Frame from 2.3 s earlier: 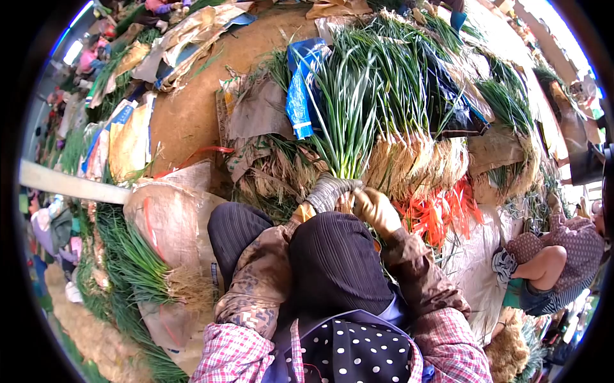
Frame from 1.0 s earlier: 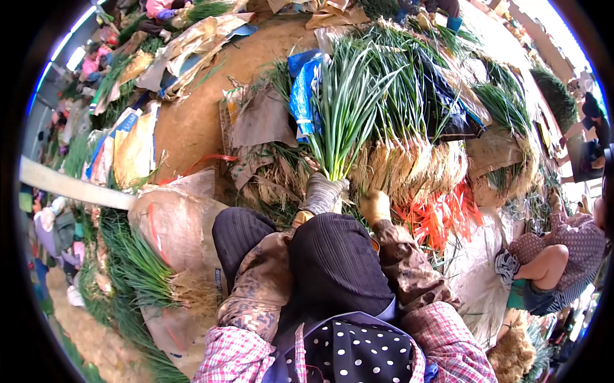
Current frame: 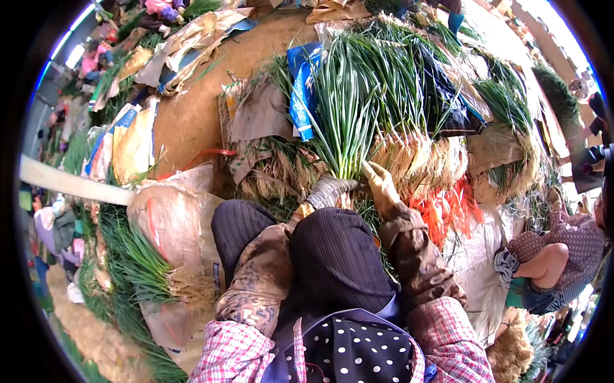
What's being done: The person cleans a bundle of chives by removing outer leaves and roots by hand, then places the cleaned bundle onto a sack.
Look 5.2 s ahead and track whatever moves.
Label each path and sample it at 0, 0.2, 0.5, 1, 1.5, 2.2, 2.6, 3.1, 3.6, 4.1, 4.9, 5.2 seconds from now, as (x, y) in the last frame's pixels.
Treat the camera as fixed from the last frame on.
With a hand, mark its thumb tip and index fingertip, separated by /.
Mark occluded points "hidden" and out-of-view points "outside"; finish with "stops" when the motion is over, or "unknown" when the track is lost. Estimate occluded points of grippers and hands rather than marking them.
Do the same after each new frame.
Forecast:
large bunch of green chives: (343, 129) (340, 129) (339, 127) (318, 124) (339, 130) (336, 130) (334, 127) (331, 133) (335, 126) (316, 117) (335, 129) (336, 128)
left hand: (361, 184)/(357, 178) (357, 182)/(349, 179) (346, 178)/(338, 175) (349, 172)/(343, 170) (355, 183)/(349, 186) (351, 179)/(350, 174) (345, 183)/(333, 178) (341, 182)/(333, 181) (332, 192)/(334, 188) (344, 159)/(348, 159) (356, 180)/(356, 180) (355, 176)/(356, 176)
right hand: (365, 162)/(360, 163) (356, 175)/(354, 177) (355, 170)/(357, 169) (379, 141)/(386, 142) (358, 181)/(361, 183) (360, 175)/(352, 178) (360, 172)/(361, 172) (358, 218)/(368, 215) (344, 170)/(349, 172) (362, 211)/(362, 204) (366, 185)/(365, 186) (370, 154)/(357, 162)

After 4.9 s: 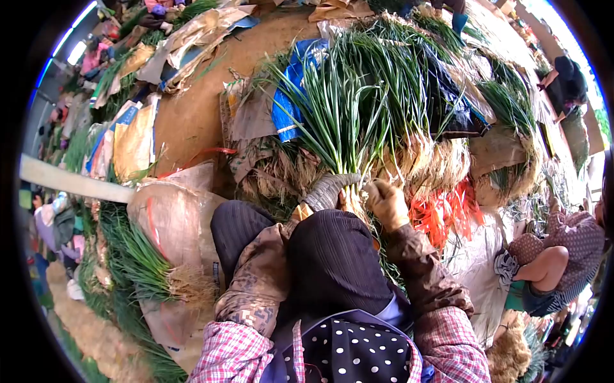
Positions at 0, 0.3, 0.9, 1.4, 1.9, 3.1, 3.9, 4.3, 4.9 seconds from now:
large bunch of green chives: (338, 129) (339, 128) (343, 132) (338, 131) (342, 132) (352, 133) (344, 135) (339, 136) (345, 139)
left hand: (357, 181)/(357, 182) (357, 178)/(357, 177) (359, 175)/(358, 174) (353, 173)/(353, 173) (359, 178)/(359, 177) (360, 183)/(363, 175) (353, 186)/(347, 184) (350, 184)/(344, 182) (359, 187)/(362, 186)
right hand: (368, 186)/(367, 187) (372, 155)/(359, 162) (368, 161)/(367, 155) (375, 198)/(376, 186) (366, 181)/(367, 179) (381, 155)/(389, 159) (355, 178)/(357, 181) (362, 236)/(366, 235) (355, 206)/(352, 203)

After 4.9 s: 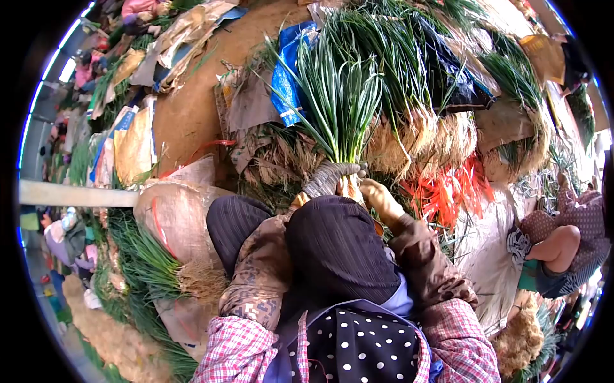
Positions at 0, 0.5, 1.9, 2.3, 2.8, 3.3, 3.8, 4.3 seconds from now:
large bunch of green chives: (341, 120) (340, 117) (338, 110) (305, 97) (315, 109) (325, 110) (328, 115) (335, 112)
left hand: (359, 169)/(362, 167) (359, 166)/(357, 160) (357, 163)/(363, 163) (343, 146)/(349, 135) (346, 154)/(350, 145) (359, 159)/(363, 153) (359, 163)/(365, 158) (354, 164)/(359, 161)
right hand: (358, 189)/(354, 186) (372, 142)/(365, 144) (358, 144)/(354, 145) (384, 134)/(389, 131) (386, 149)/(387, 145) (403, 120)/(411, 125) (371, 145)/(363, 143) (359, 167)/(359, 168)

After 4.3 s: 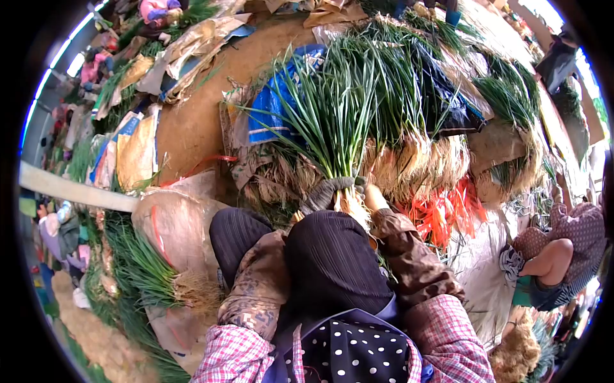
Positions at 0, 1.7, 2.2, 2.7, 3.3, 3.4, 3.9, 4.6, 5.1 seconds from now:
large bunch of green chives: (336, 134) (364, 132) (340, 134) (335, 136) (340, 142) (341, 145) (344, 145) (346, 142) (334, 134)
right hand: (356, 188)/(355, 188) (358, 186)/(351, 185) (376, 159)/(381, 160) (364, 173)/(357, 172) (357, 176)/(357, 175) (357, 179)/(357, 177) (373, 197)/(378, 190) (377, 175)/(363, 183) (364, 196)/(361, 189)

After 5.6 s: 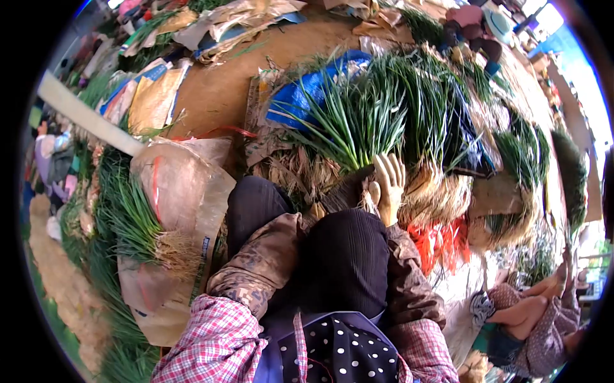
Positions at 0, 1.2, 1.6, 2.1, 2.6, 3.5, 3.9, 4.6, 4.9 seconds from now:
large bunch of green chives: (360, 134) (94, 148) (130, 216) (124, 213) (139, 203) stops
left hand: (371, 166)/(382, 170) (164, 174)/(163, 180) (149, 213)/(155, 216) (155, 208)/(144, 210) (311, 132)/(309, 111) (393, 160)/(392, 153) (400, 163)/(399, 158) (405, 169)/(403, 170) (403, 167)/(402, 173)
right hand: (372, 182)/(379, 159) (377, 228)/(379, 216) (383, 237)/(385, 226) (533, 168)/(563, 152) (418, 147)/(433, 114) (425, 138)/(432, 144) (401, 206)/(402, 208) (407, 177)/(411, 180) (414, 174)/(410, 179)

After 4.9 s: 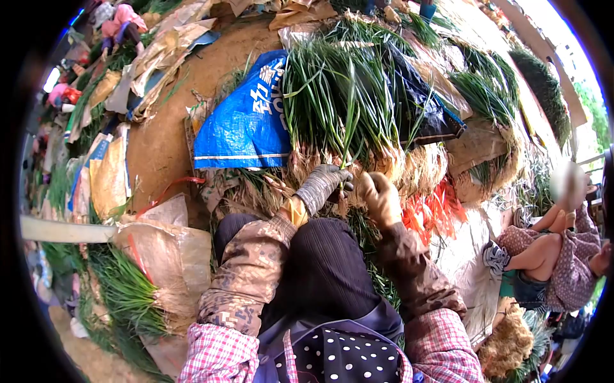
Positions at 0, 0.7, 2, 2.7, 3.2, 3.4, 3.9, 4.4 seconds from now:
small bunch of green chives: (347, 139) (334, 132) (285, 113) (324, 135) (341, 144) (330, 142) (329, 144) (327, 147)
left hand: (349, 171)/(351, 176) (340, 172)/(344, 168) (306, 153)/(313, 143) (342, 173)/(338, 177) (355, 180)/(352, 185) (342, 179)/(339, 181) (348, 179)/(344, 182) (348, 183)/(346, 186)
right hand: (363, 176)/(363, 180) (435, 127)/(440, 114) (403, 65)/(404, 40) (386, 158)/(391, 159) (351, 166)/(350, 168) (351, 179)/(353, 177) (388, 158)/(394, 160) (344, 167)/(344, 167)

